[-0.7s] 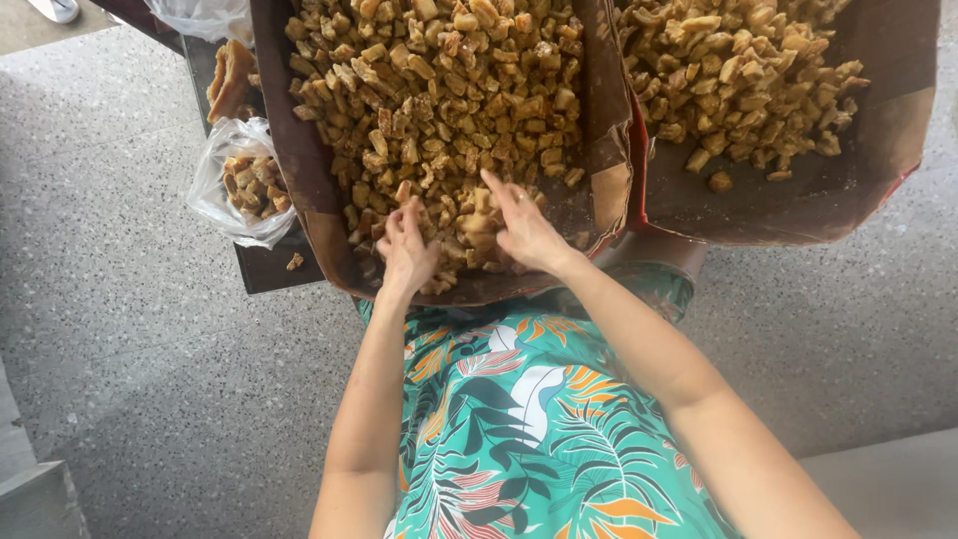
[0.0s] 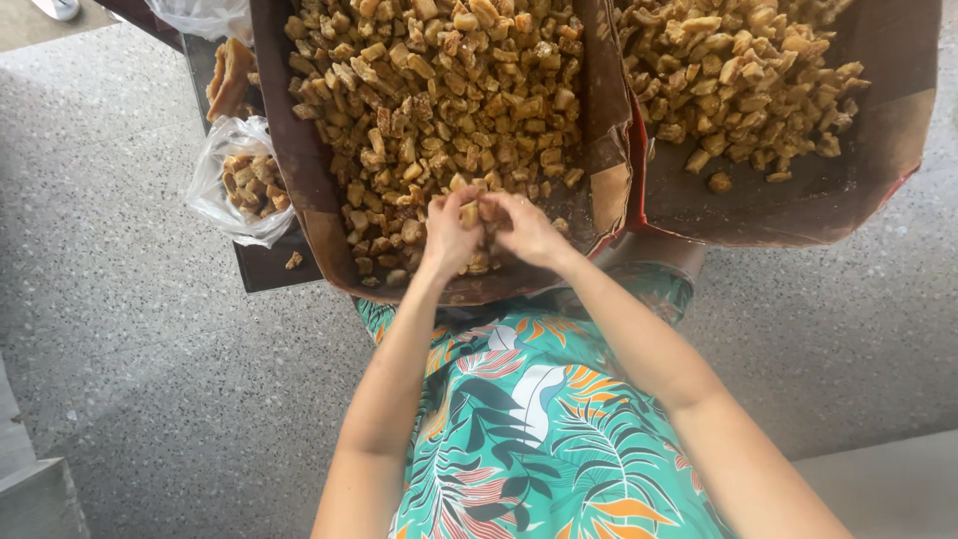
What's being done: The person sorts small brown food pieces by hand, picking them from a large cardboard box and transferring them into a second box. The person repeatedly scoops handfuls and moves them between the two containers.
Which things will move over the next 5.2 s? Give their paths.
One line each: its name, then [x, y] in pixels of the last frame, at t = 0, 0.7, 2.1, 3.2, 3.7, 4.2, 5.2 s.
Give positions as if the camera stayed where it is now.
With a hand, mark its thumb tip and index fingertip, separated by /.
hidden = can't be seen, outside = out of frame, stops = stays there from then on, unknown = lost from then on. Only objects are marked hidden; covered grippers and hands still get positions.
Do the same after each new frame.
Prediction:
handful of small brown food pieces: [477, 216] [475, 217] [504, 205] [515, 211] [504, 209] [500, 204] [513, 206]
left hand: [478, 229]/[465, 187] [476, 247]/[454, 185] [491, 224]/[493, 168] [499, 222]/[524, 167] [474, 186]/[469, 159] [453, 190]/[463, 176] [492, 213]/[486, 195]
right hand: [499, 237]/[483, 195] [500, 228]/[483, 177] [541, 164]/[491, 163] [539, 165]/[489, 165] [541, 165]/[488, 164] [545, 162]/[490, 161] [540, 164]/[497, 162]

